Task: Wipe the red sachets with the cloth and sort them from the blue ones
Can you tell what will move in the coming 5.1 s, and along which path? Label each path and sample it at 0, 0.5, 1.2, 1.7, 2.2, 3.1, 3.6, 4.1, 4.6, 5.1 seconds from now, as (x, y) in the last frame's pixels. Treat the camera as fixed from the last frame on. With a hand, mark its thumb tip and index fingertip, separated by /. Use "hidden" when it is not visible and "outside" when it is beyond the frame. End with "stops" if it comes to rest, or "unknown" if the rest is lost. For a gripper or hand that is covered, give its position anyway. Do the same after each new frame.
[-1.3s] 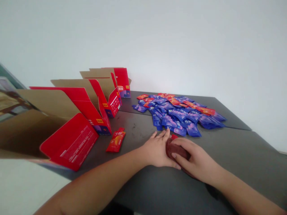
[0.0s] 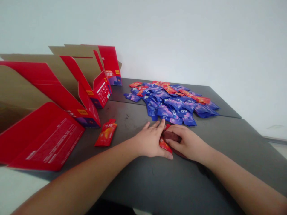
brown cloth: (172, 137) (174, 130) (169, 140) (173, 130) (173, 146) (176, 126) (171, 145) (177, 128) (172, 148) (175, 132)
red sachet: (165, 143) (165, 142) (164, 143) (167, 143) (167, 132) (168, 140) (166, 134) (167, 140) (166, 133) (167, 141)
left hand: (174, 160)/(166, 119) (168, 154)/(164, 122) (170, 160)/(165, 120) (171, 146)/(163, 121) (169, 153)/(164, 121) (171, 159)/(164, 120) (170, 158)/(166, 120) stops
right hand: (169, 140)/(164, 138) (171, 132)/(170, 130) (166, 144)/(162, 141) (170, 132)/(170, 131) (169, 148)/(163, 141) (173, 128)/(171, 121) (169, 149)/(162, 147) (174, 130)/(171, 124) (168, 152)/(162, 147) (172, 134)/(170, 131)

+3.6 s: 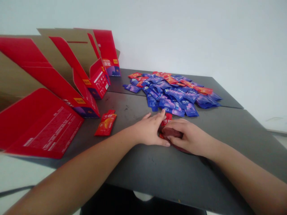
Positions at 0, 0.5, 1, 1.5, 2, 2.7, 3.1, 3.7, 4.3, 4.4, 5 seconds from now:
brown cloth: (172, 134) (178, 117) (173, 136) (176, 121) (176, 120) (178, 121) (177, 120) (175, 129) (180, 115) (179, 120) (175, 116)
red sachet: (166, 124) (168, 129) (166, 123) (168, 131) (166, 129) (167, 127) (168, 124) (167, 117) (169, 122) (167, 122) (168, 125)
left hand: (170, 147)/(167, 110) (171, 146)/(164, 110) (169, 146)/(166, 111) (171, 145)/(165, 111) (172, 144)/(166, 109) (173, 140)/(165, 107) (174, 138)/(167, 107) (169, 138)/(170, 107) (171, 136)/(168, 103) stops
right hand: (170, 138)/(163, 136) (175, 120)/(172, 114) (169, 140)/(162, 136) (173, 124)/(171, 121) (173, 122)/(171, 116) (172, 123)/(171, 117) (172, 124)/(170, 118) (172, 133)/(165, 127) (178, 115)/(177, 109) (176, 121)/(173, 115) (172, 117)/(172, 114)

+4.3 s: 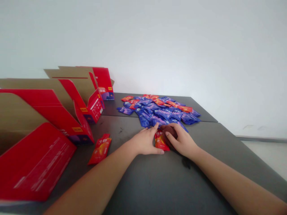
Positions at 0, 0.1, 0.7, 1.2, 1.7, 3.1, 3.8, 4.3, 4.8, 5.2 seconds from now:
brown cloth: (170, 133) (169, 138) (165, 134) (167, 150) (164, 140) (173, 137) (172, 132) (166, 146) (171, 132) (167, 150)
red sachet: (161, 141) (159, 141) (161, 143) (160, 137) (157, 144) (162, 147) (164, 146) (164, 135) (164, 145) (163, 135)
left hand: (164, 154)/(158, 123) (164, 154)/(159, 124) (164, 154)/(159, 124) (160, 153)/(160, 127) (163, 154)/(159, 125) (168, 162)/(165, 130) (169, 151)/(163, 129) (170, 162)/(161, 126) (170, 162)/(164, 130) (165, 160)/(163, 128)
right hand: (167, 134)/(166, 128) (167, 139)/(163, 133) (163, 135)/(163, 132) (164, 152)/(157, 146) (164, 141)/(163, 138) (171, 137)/(170, 130) (170, 132)/(167, 128) (164, 152)/(160, 148) (169, 134)/(166, 131) (163, 154)/(160, 150)

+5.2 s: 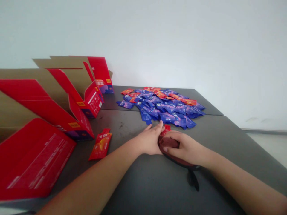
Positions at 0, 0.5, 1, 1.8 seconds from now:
brown cloth: (170, 145) (174, 126) (175, 127) (172, 144)
red sachet: (166, 130) (168, 141) (148, 138) (112, 147)
left hand: (167, 155)/(165, 122) (177, 163)/(171, 134) (141, 146)/(144, 137) (164, 141)/(153, 118)
right hand: (166, 149)/(162, 146) (170, 127)/(171, 126) (171, 126)/(173, 125) (170, 124)/(165, 124)

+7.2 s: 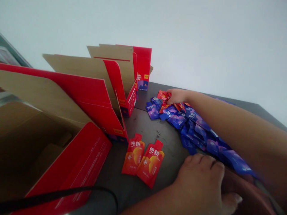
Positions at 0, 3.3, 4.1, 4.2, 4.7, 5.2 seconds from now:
brown cloth: (242, 190) (242, 190) (242, 190) (242, 190) (216, 178) (243, 200)
bunch of red sachets: (173, 102) outside outside (277, 186) outside outside
red sachet: hidden (260, 188) (246, 164) (237, 170) (197, 169) (218, 202)
left hand: (249, 200)/(223, 169) outside/(265, 206) (244, 176)/(236, 165) (237, 174)/(227, 171) (196, 170)/(190, 166) outside/(223, 172)
right hand: (169, 105)/(165, 99) (276, 187)/(269, 164) (280, 189)/(272, 164) (272, 193)/(259, 166) (238, 214)/(224, 185) outside/(267, 213)

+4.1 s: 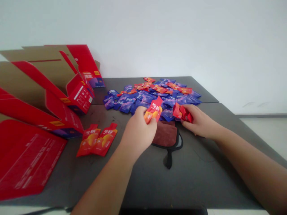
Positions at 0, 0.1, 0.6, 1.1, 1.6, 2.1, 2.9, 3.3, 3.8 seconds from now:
brown cloth: (165, 134) (165, 134) (153, 131) (159, 136) (155, 135) (161, 123) (159, 128) (148, 140) (154, 144)
bunch of red sachets: (183, 113) (178, 119) (194, 128) stops
red sachet: (153, 112) (149, 117) (140, 130) (151, 143) (157, 151) (157, 143) (158, 144) (156, 140) (156, 144)
left hand: (152, 119)/(150, 115) (148, 119)/(145, 120) (138, 130)/(137, 131) (159, 161)/(154, 125) (167, 165)/(163, 130) (159, 150)/(153, 122) (164, 157)/(153, 120) (163, 155)/(159, 127) (164, 164)/(152, 121)
right hand: (182, 121)/(179, 109) (181, 125)/(175, 113) (159, 144)/(151, 131) (170, 144)/(159, 132) (161, 143)/(155, 132) (165, 128)/(160, 115) (165, 132)/(160, 132) (160, 149)/(149, 144) (156, 146)/(153, 147)

